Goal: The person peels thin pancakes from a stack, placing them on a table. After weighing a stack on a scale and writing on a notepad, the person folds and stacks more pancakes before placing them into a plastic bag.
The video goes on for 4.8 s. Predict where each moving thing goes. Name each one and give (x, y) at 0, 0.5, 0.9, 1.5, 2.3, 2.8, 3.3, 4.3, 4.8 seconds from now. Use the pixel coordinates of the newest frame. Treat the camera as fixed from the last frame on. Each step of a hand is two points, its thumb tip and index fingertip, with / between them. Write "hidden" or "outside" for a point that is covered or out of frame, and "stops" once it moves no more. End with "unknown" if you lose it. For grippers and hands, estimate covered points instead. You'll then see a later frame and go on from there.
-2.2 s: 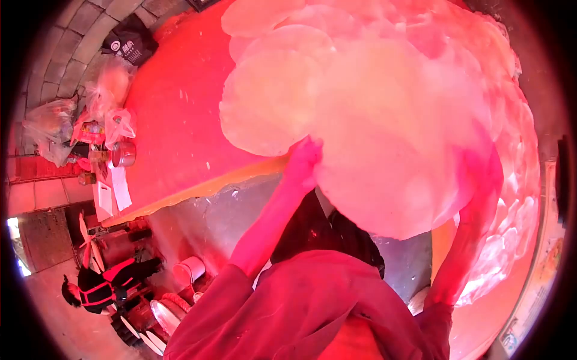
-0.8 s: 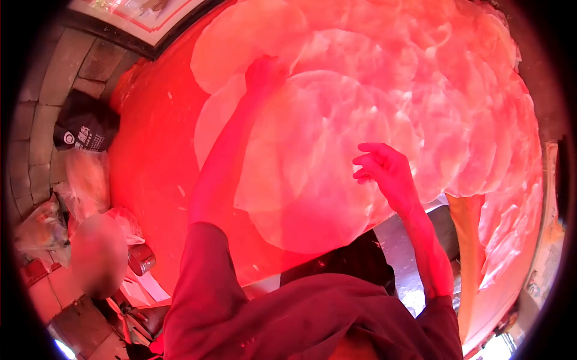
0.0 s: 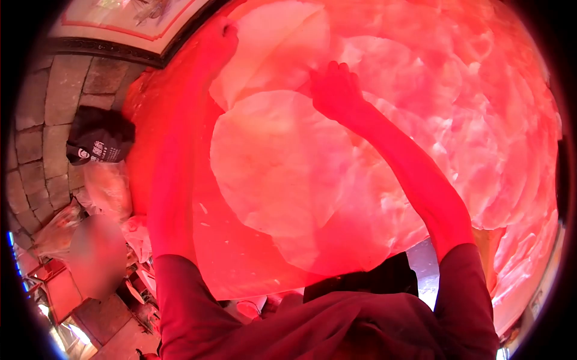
thin round pancake: (270, 49) (265, 47) (178, 45) (227, 62) (228, 70) stops
thin round pancake: hidden hidden hidden hidden outside (431, 91) (389, 129) (461, 134) (410, 35)
thin round pancake: hidden hidden hidden hidden hidden hidden hidden (350, 155) (329, 176)
left hand: (232, 27)/(232, 30) (221, 39)/(230, 40) (115, 24)/(119, 28) (242, 91)/(242, 80) (260, 148)/(254, 135) (345, 176)/(351, 162) (347, 177)/(352, 162) (293, 193)/(294, 180) (263, 200)/(260, 191)
right hand: (319, 88)/(317, 70) (311, 59)/(311, 42) (338, 67)/(338, 47) (369, 40)/(373, 34) outside (525, 100)/(526, 84) (368, 195)/(374, 178) (473, 230)/(475, 220) outside

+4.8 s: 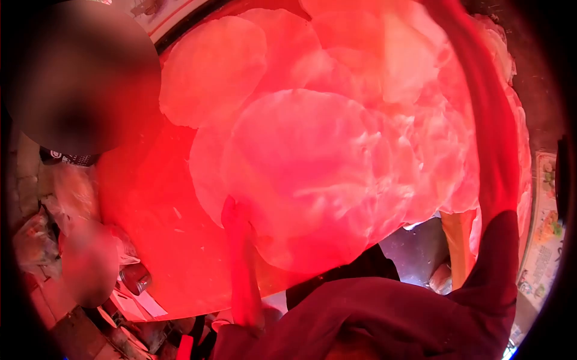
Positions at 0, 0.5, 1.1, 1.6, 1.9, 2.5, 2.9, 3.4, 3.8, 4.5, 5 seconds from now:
thin round pancake: (379, 45) (323, 36) hidden hidden hidden hidden hidden hidden hidden hidden hidden
thin round pancake: (302, 175) (283, 164) (349, 220) hidden hidden hidden hidden hidden hidden hidden hidden
left hand: (240, 199)/(236, 192) (230, 167)/(224, 157) (343, 218)/(345, 201) outside outside outside outside outside outside outside outside
right hand: (382, 6)/outside (418, 185)/(413, 176) (389, 295)/(391, 292) (373, 346)/(371, 345) (325, 357)/(320, 353) outside outside outside outside outside outside

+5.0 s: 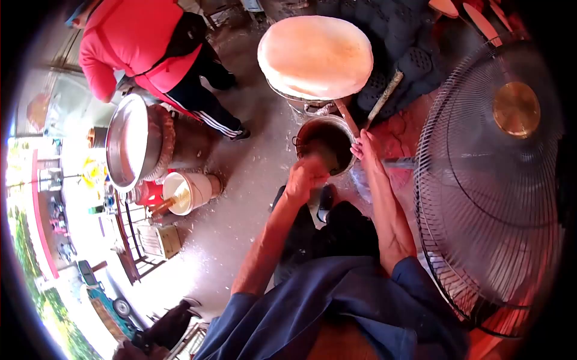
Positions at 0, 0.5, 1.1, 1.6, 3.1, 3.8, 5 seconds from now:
stack of thin pancakes: (316, 57) (316, 57) (315, 60) (314, 63) (168, 252) (123, 273) (123, 268)
left hand: (311, 159)/(321, 163) (273, 85)/(299, 84) (257, 53)/(283, 52) (251, 45)/(274, 49) (168, 299)/(170, 286) (126, 304)/(127, 296) (155, 305)/(160, 303)
right hand: (362, 129)/(360, 130) (358, 96)/(357, 104) (381, 73)/(365, 67) (373, 50)/(361, 53) (152, 241)/(152, 233) (105, 262)/(107, 259) (101, 242)/(102, 238)

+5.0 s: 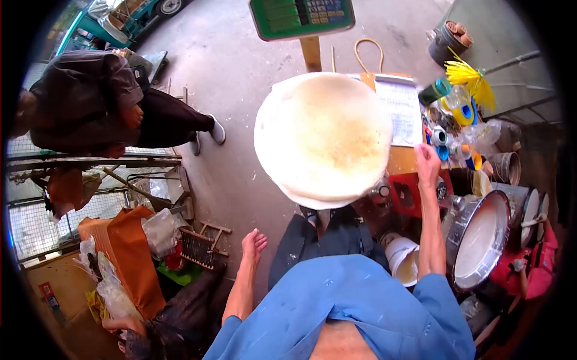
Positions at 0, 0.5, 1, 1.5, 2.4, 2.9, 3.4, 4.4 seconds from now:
white pen: hidden hidden (387, 139) (430, 170) (412, 136) (405, 144) stops
left hand: (255, 230)/(259, 231) (253, 224)/(257, 227) (267, 249)/(270, 252) (293, 239)/(294, 240) (301, 254)/(297, 258) (303, 257)/(298, 261) stops
right hand: (416, 146)/(418, 145) (414, 193)/(414, 194) (384, 140)/(389, 137) (423, 167)/(425, 169) (399, 132)/(400, 132) (394, 134)/(398, 133) stops

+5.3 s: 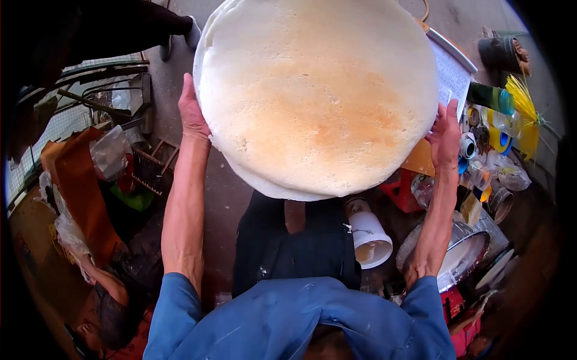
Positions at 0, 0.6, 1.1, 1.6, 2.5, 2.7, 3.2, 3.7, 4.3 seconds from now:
stack of thin pancakes: (316, 94) (284, 160) (220, 278) (210, 314) (176, 325) (163, 319) (147, 309) stops
left hand: (186, 75)/(221, 65) (208, 224)/(215, 194) (221, 316)/(216, 303) (225, 341)/(221, 334) (186, 344)/(185, 339) (172, 339)/(170, 335) (151, 329)/(150, 324) (156, 328)/(152, 327) (153, 326)/(145, 325)
right hand: (451, 100)/(429, 100) (382, 171)/(386, 132) (208, 288)/(210, 276) (187, 320)/(187, 316) (161, 334)/(161, 331) (150, 328)/(149, 324) (136, 318)/(135, 314) (147, 321)/(147, 320) (143, 322)/(143, 319)

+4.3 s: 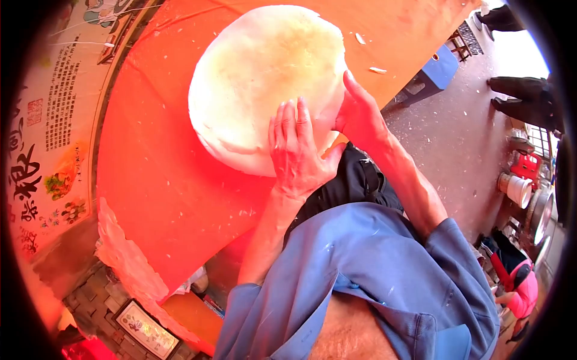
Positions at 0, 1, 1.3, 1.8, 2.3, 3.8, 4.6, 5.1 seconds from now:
thin round pancake: (268, 83) (170, 145) stops
thin round pancake: hidden (249, 108) (266, 98) (213, 81) (139, 119) stops
thin round pancake: hidden hidden hidden (282, 102) (282, 102) (234, 91) (137, 210) (137, 210)
left hand: (336, 143)/(303, 101) (287, 177)/(272, 158) (298, 154)/(296, 134) (169, 100)/(174, 100) (180, 136)/(175, 125) (238, 122)/(238, 107) (267, 139)/(257, 118) (298, 121)/(296, 105)
right hand: (346, 75)/(314, 79) (346, 130)/(346, 127) (340, 115)/(333, 112) (330, 118)/(331, 111) (344, 122)/(342, 116) (313, 121)/(318, 111) (302, 99)/(298, 100) (308, 120)/(310, 113)

